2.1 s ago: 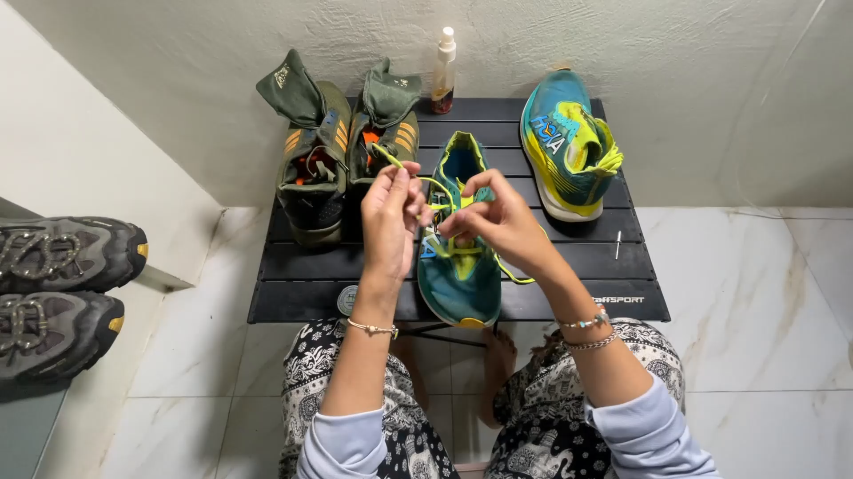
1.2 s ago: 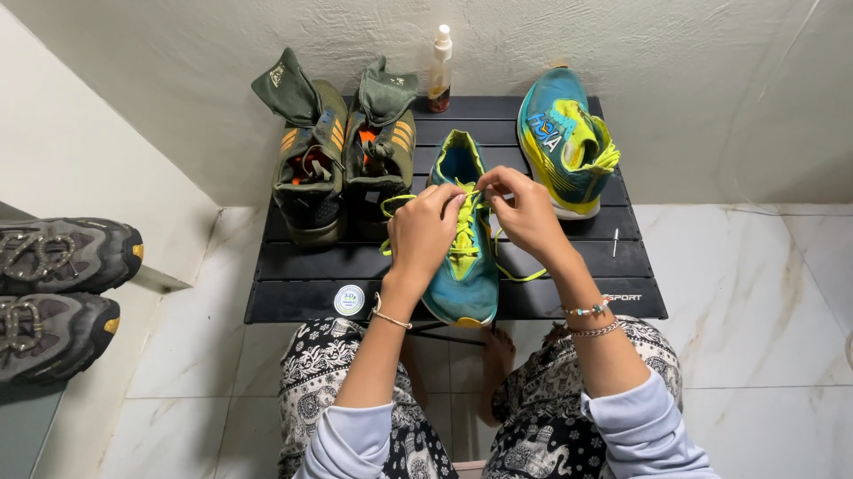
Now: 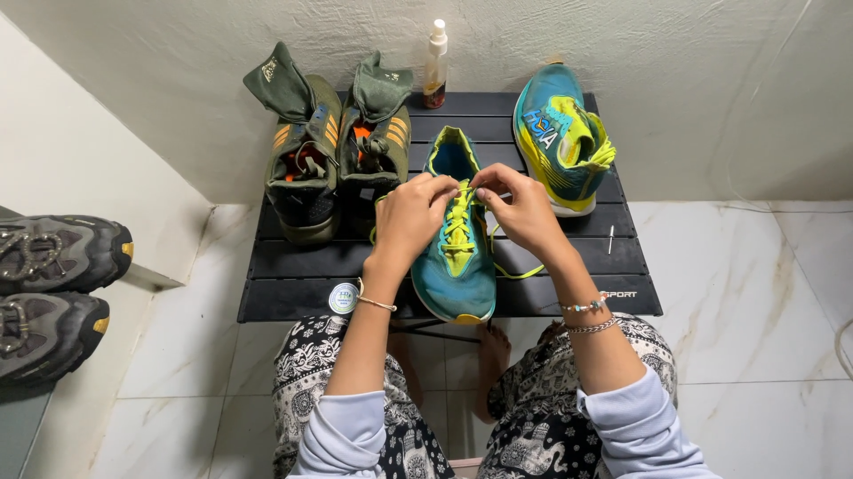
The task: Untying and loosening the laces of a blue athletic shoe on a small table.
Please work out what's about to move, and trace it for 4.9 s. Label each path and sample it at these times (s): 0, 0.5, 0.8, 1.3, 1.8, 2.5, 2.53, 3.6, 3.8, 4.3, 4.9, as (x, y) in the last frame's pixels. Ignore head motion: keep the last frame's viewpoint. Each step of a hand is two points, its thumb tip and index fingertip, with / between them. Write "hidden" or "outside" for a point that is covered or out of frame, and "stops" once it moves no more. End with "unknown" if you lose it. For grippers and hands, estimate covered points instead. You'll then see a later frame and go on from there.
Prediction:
neon yellow shoelace: (458, 217) (458, 218) (459, 218) (459, 219) (458, 221) (466, 208) (465, 208) (440, 204) (411, 207) (454, 203) (434, 174)
left hand: (450, 191)/(459, 190) (444, 189)/(452, 189) (443, 191)/(451, 191) (442, 196)/(448, 196) (450, 201)/(439, 210) (460, 178)/(469, 179) (458, 176)/(466, 177) (359, 173)/(359, 151) (479, 191)/(478, 178) (432, 169)/(440, 169) (320, 157)/(337, 145)
right hand: (478, 191)/(470, 182) (481, 192)/(473, 185) (478, 203)/(473, 187) (482, 204)/(475, 187) (483, 187)/(474, 166) (471, 201)/(464, 202) (471, 203)/(464, 203) (490, 176)/(477, 181) (474, 193)/(467, 195) (470, 211)/(464, 222) (505, 159)/(489, 185)

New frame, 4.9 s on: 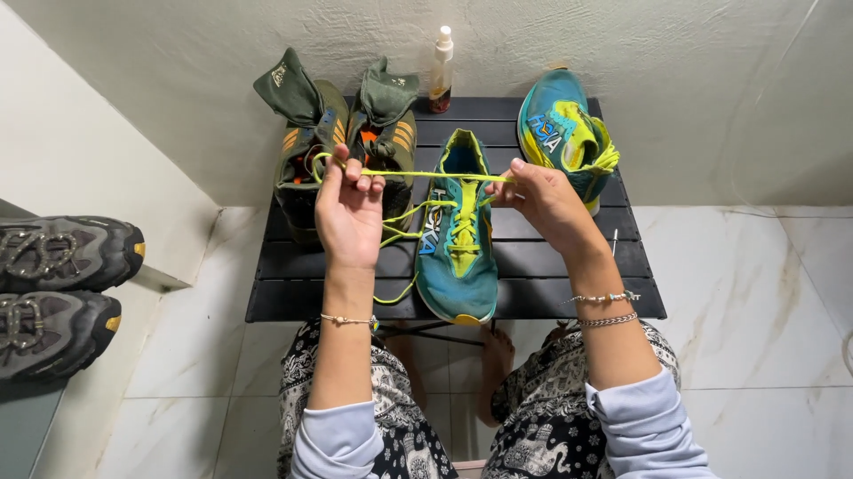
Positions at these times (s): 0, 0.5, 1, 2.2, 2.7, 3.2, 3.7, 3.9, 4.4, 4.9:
neon yellow shoelace: (440, 177) (442, 178) (442, 174) (464, 217) (462, 229) (461, 230) (464, 230) (463, 230) (461, 233) (456, 230)
left hand: (329, 160)/(345, 149) (348, 159)/(370, 153) (313, 160)/(322, 137) (444, 195)/(448, 201) (446, 196)/(448, 207) (440, 187)/(438, 199) (449, 182)/(447, 195) (444, 188)/(444, 201) (435, 194)/(431, 214) (424, 195)/(423, 211)
right hand: (510, 162)/(494, 188) (538, 163)/(525, 186) (572, 144)/(564, 181) (511, 176)/(510, 168) (479, 195)/(470, 186) (475, 199)/(463, 186) (475, 193)/(461, 182) (480, 186)/(464, 179) (471, 192)/(455, 187) (463, 203)/(454, 194)

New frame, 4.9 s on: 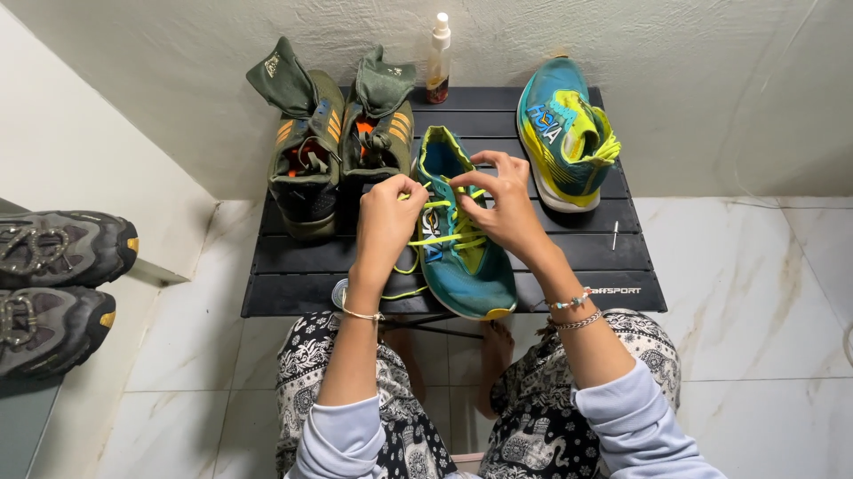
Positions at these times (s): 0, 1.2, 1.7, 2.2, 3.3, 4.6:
neon yellow shoelace: (453, 224) (478, 223) (464, 221) (463, 221) (462, 225) (450, 211)
left hand: (420, 188)/(419, 204) (455, 191)/(434, 195) (441, 191)/(438, 195) (438, 188)/(440, 192) (443, 203)/(432, 194) (391, 171)/(396, 172)
right hand: (460, 196)/(451, 187) (502, 160)/(505, 146) (459, 190)/(457, 185) (460, 186)/(463, 182) (456, 191)/(455, 189) (463, 185)/(459, 185)

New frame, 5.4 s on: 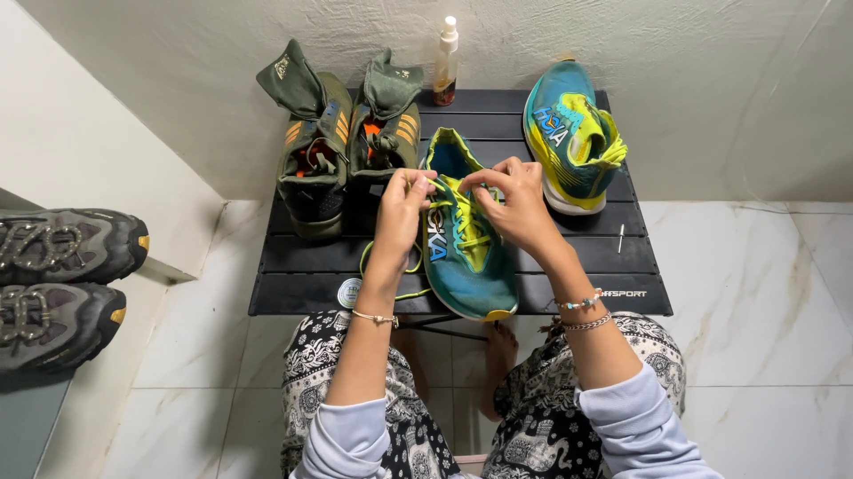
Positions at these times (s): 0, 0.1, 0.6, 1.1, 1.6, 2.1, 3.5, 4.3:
left hand: (423, 177)/(431, 176) (408, 172)/(416, 177) (442, 197)/(440, 194) (438, 193)/(421, 185) (421, 193)/(425, 192) (434, 183)/(440, 196) (437, 181)/(443, 190) (452, 191)/(450, 197)
right hand: (476, 189)/(464, 187) (481, 190)/(464, 187) (497, 195)/(464, 186) (501, 195)/(465, 186) (487, 198)/(465, 186) (460, 195)/(457, 192) (458, 185)/(457, 190) (500, 184)/(492, 182)

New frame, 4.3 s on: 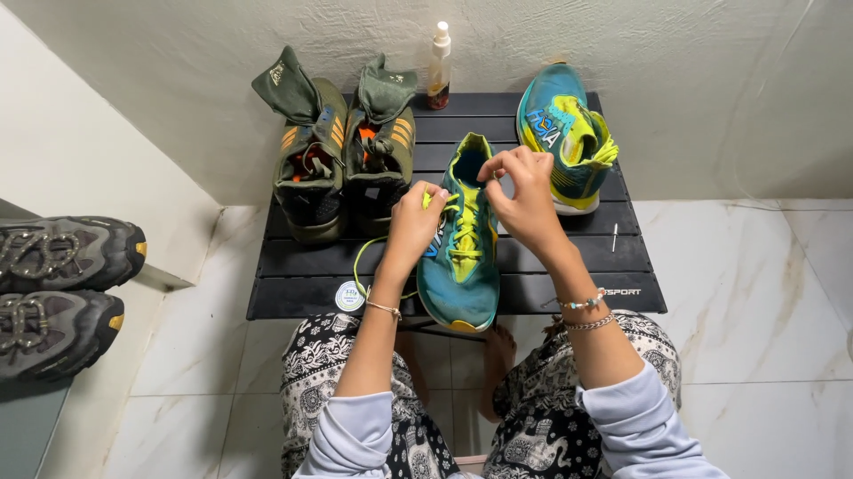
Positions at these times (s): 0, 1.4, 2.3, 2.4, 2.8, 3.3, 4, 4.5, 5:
neon yellow shoelace: (461, 220) (455, 219) (449, 220) (450, 217) (468, 210) (470, 203) (468, 208) (459, 218) (458, 206)
left hand: (446, 193)/(443, 199) (450, 207)/(455, 198) (465, 200)/(459, 183) (459, 199)/(456, 175) (473, 197)/(475, 188) (467, 195)/(466, 190) (454, 189)/(455, 186) (427, 176)/(430, 179) (427, 178)/(433, 187)
right hand: (492, 185)/(485, 183) (460, 200)/(462, 197) (457, 198)/(456, 192) (465, 190)/(457, 183) (479, 170)/(477, 161) (502, 156)/(498, 154) (512, 159)/(511, 141) (474, 192)/(468, 200) (493, 180)/(489, 194)

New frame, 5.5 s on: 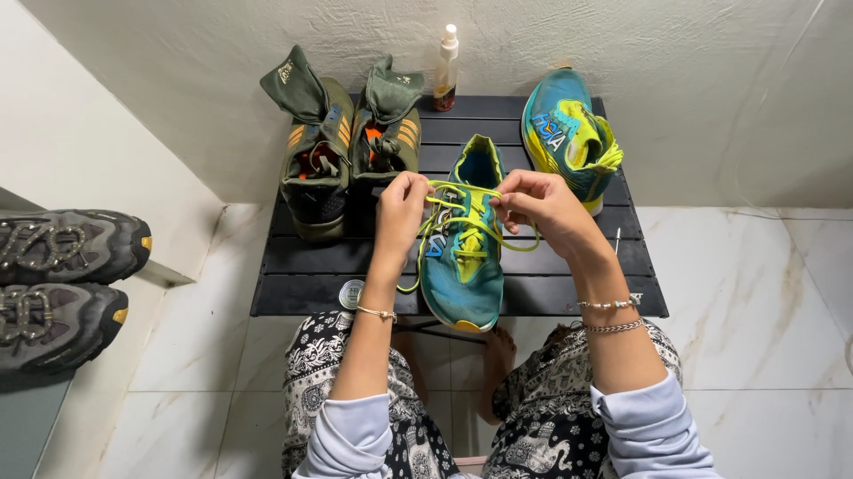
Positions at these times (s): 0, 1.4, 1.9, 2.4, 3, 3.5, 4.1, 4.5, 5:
neon yellow shoelace: (464, 213) (472, 233) (457, 214) (454, 196) (459, 200) (472, 215) (410, 232) (473, 226) (478, 226)
left hand: (427, 185)/(433, 191) (479, 204)/(474, 216) (408, 158)/(423, 173) (375, 154)/(391, 165) (384, 163)/(387, 148) (460, 188)/(459, 193) (481, 196)/(495, 176) (478, 195)/(479, 202) (480, 196)/(482, 199)
right hand: (498, 200)/(491, 201) (482, 245)/(471, 246) (489, 248)/(480, 252) (522, 206)/(505, 221) (522, 188)/(502, 205) (494, 201)/(481, 225) (480, 210)/(476, 224) (501, 181)/(499, 205) (502, 206)/(493, 192)

